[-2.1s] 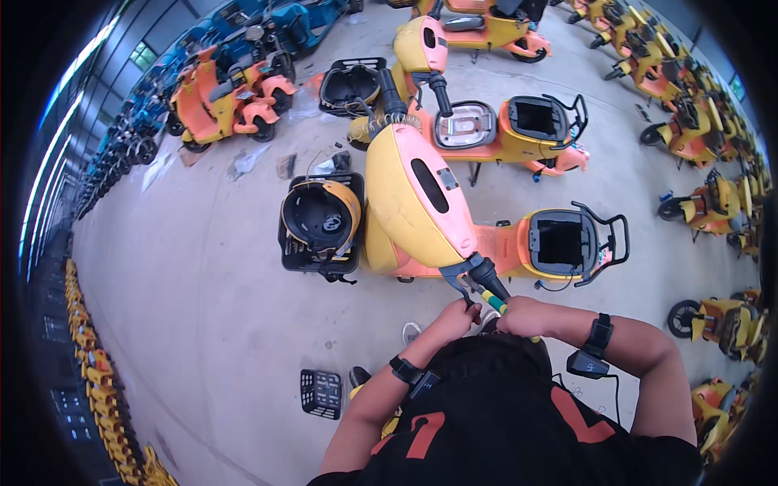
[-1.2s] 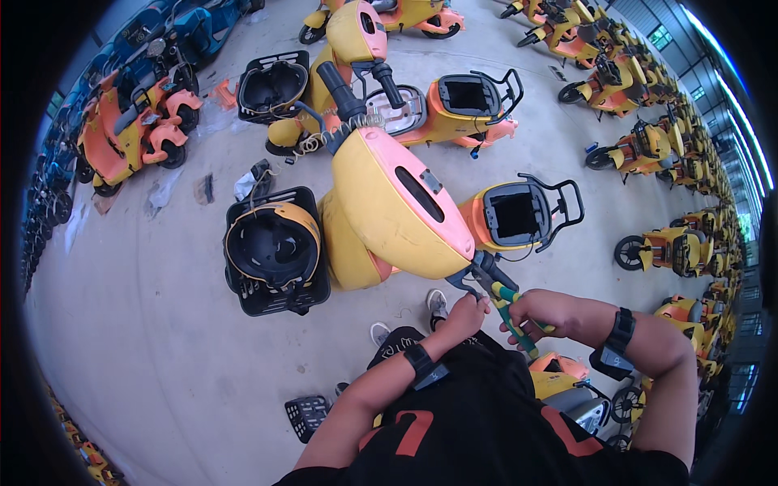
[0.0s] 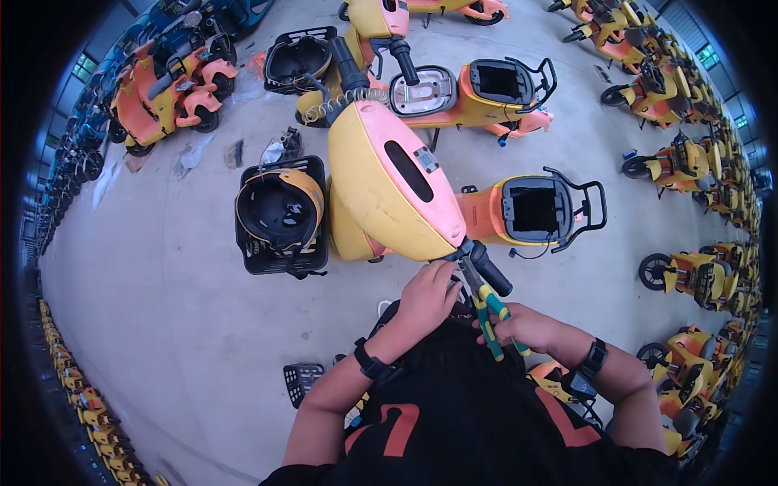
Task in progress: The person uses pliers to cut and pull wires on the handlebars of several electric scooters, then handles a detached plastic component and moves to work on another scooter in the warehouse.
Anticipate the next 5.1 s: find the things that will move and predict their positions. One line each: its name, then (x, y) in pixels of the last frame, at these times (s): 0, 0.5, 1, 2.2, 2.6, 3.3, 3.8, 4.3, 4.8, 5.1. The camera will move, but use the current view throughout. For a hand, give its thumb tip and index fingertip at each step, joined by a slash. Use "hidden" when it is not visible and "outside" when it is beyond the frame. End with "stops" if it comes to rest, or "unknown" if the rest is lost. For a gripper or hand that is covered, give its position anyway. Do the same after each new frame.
green and yellow pliers: (486, 304) (509, 299) (507, 285) (497, 265) (499, 265) (499, 267) (501, 274) (502, 273) (500, 278) (496, 282)
left hand: (457, 283)/(453, 270) (465, 270)/(456, 267) (460, 262)/(448, 273) (457, 280)/(445, 284) (460, 284)/(448, 288) (459, 288)/(448, 294) (462, 285)/(450, 290) stops
right hand: (496, 338)/(478, 325) (544, 327)/(506, 314) (530, 308)/(498, 298) (526, 269)/(497, 276) (520, 266)/(505, 275) (516, 273)/(510, 281) (514, 282)/(507, 291) (515, 283)/(512, 292) (514, 292)/(509, 300) (508, 303)/(512, 308)

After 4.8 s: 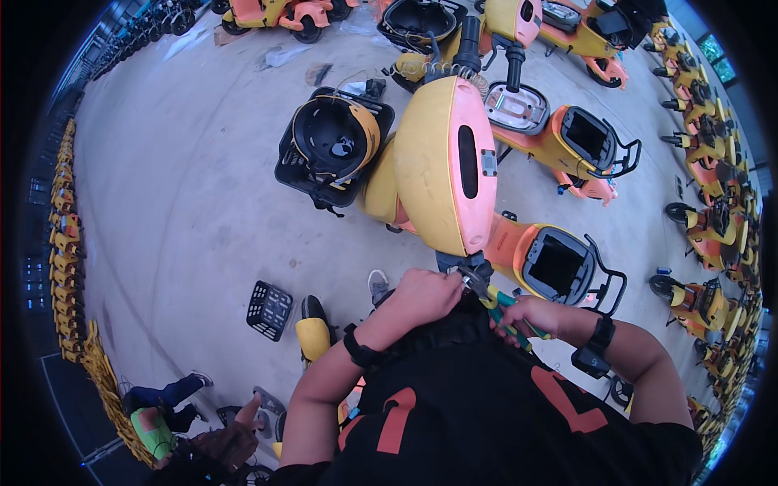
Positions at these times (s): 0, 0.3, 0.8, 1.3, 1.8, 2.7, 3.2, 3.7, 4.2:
green and yellow pliers: (497, 303) (492, 303) (481, 310) (477, 311) (478, 310) (475, 308) (483, 302) (479, 309) (484, 309)
thin gray wire: (463, 277) (459, 277) (456, 278) (455, 277) (441, 280) stops
left hand: (458, 289)/(448, 287) (455, 287)/(448, 283) (447, 288)/(450, 281) (456, 289)/(444, 289) (444, 283)/(428, 288) (444, 288)/(430, 295) stops
right hand: (502, 322)/(494, 326) (492, 328)/(493, 336) (472, 335)/(478, 342) (469, 340)/(472, 345) (489, 331)/(473, 327) (475, 324)/(475, 326) (488, 316)/(480, 315) (475, 325)/(473, 322) (499, 338)/(484, 327)

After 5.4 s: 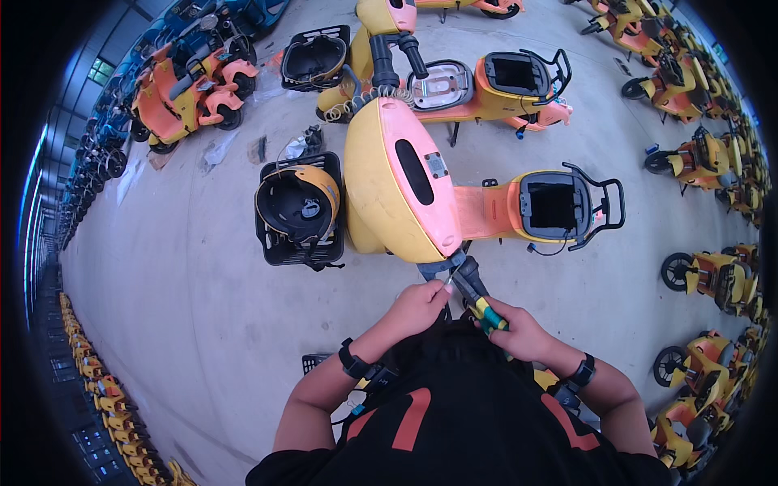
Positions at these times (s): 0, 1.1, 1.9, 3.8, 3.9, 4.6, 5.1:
green and yellow pliers: (484, 311) (471, 305) (480, 298) (480, 284) (480, 284) (474, 287) (487, 288)
left hand: (451, 289)/(440, 301) (453, 283)/(437, 290) (446, 279)/(447, 272) (466, 272)/(451, 279) (466, 272)/(450, 279) (454, 281)/(442, 284) (456, 278)/(452, 272)
right hand: (494, 337)/(478, 304) (481, 329)/(476, 296) (495, 318)/(486, 290) (498, 298)/(491, 272) (498, 298)/(491, 273) (491, 302)/(484, 279) (492, 312)/(478, 279)

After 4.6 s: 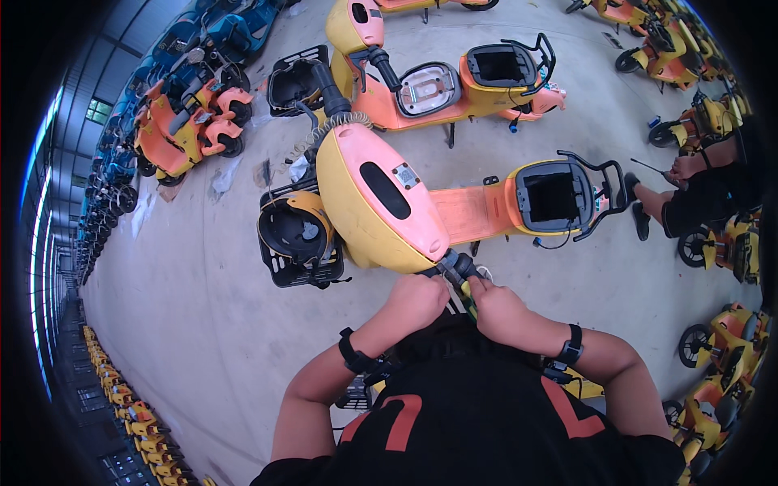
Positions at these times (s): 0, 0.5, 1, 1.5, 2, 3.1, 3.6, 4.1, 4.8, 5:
green and yellow pliers: (467, 293) (479, 294) (481, 299) (485, 293) (486, 295) (480, 306) (475, 309) (479, 298) (486, 295) (486, 293)
left hand: (445, 289)/(434, 293) (445, 287)/(441, 281) (451, 282)/(442, 276) (451, 280)/(443, 284) (449, 279)/(445, 275) (453, 289)/(450, 283) (450, 295)/(447, 285) (455, 293)/(450, 285) (463, 294)/(457, 282) (462, 288)/(456, 282)
right hand: (485, 307)/(477, 284) (486, 317)/(470, 285) (490, 307)/(475, 293) (476, 307)/(479, 304) (479, 310)/(484, 306) (467, 312)/(475, 306) (467, 340)/(463, 318) (481, 331)/(474, 316) (476, 316)/(479, 318) (483, 317)/(484, 320)

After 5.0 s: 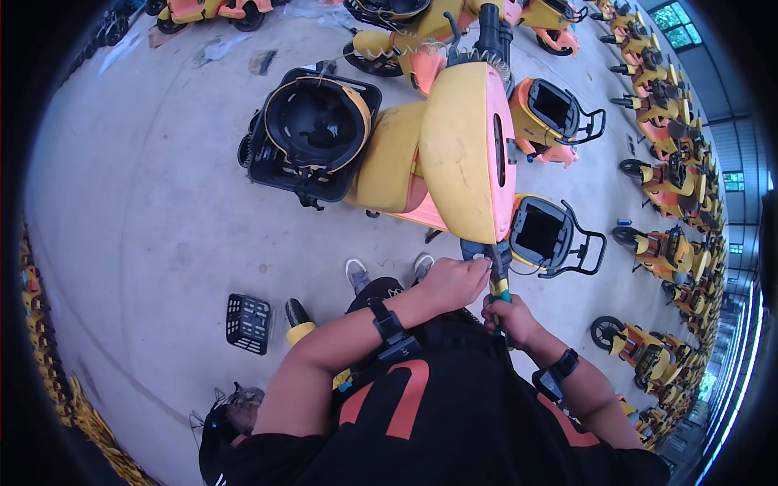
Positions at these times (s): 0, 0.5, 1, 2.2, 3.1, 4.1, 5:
green and yellow pliers: (501, 288) (521, 288) (516, 295) (494, 298) (481, 291) (472, 277) (491, 273)
thin gray wire: (483, 259) (489, 264) hidden (479, 267) (467, 262) hidden hidden
left hand: (488, 275)/(484, 266) (488, 272)/(481, 267) (486, 276)/(480, 269) (478, 277)/(470, 267) (464, 281)/(465, 267) (473, 307)/(462, 297) (484, 309)/(470, 297)
right hand: (489, 309)/(488, 312) (518, 309)/(522, 313) (514, 320)/(508, 318) (493, 335)/(496, 331) (470, 319)/(463, 309) (452, 303)/(453, 308) (485, 300)/(475, 286)

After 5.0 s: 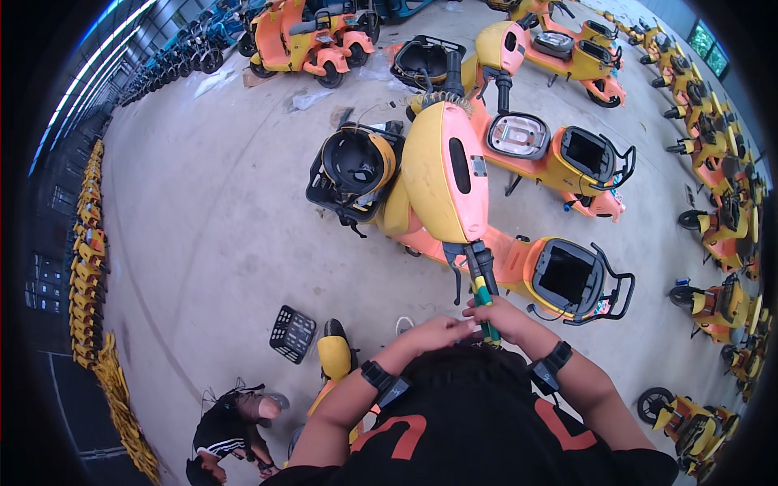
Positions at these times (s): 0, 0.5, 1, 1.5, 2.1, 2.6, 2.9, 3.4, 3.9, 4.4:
green and yellow pliers: (481, 292) (522, 340) (533, 264) (513, 226) (499, 232) (569, 362) (514, 357) (473, 332) (426, 244) (440, 256)
thin gray wire: hidden hidden hidden (435, 264) (438, 270) (400, 244) (345, 229) (375, 250) (404, 270) (431, 290)
left hand: (469, 325)/(464, 317) (466, 272)/(459, 265) (468, 267)/(467, 266) (446, 272)/(442, 255) (436, 276)/(428, 270) (412, 247)/(399, 244) (363, 215)/(368, 231) (440, 287)/(440, 286) (439, 302)/(442, 303) (397, 271)/(404, 263)
right hand: (471, 315)/(468, 306) (523, 362)/(510, 343) (512, 279)/(522, 264) (497, 235)/(500, 229) (495, 252)/(496, 240) (554, 378)/(557, 376) (505, 370)/(509, 374) (457, 349)/(468, 338) (414, 259)/(429, 242) (438, 271)/(444, 250)

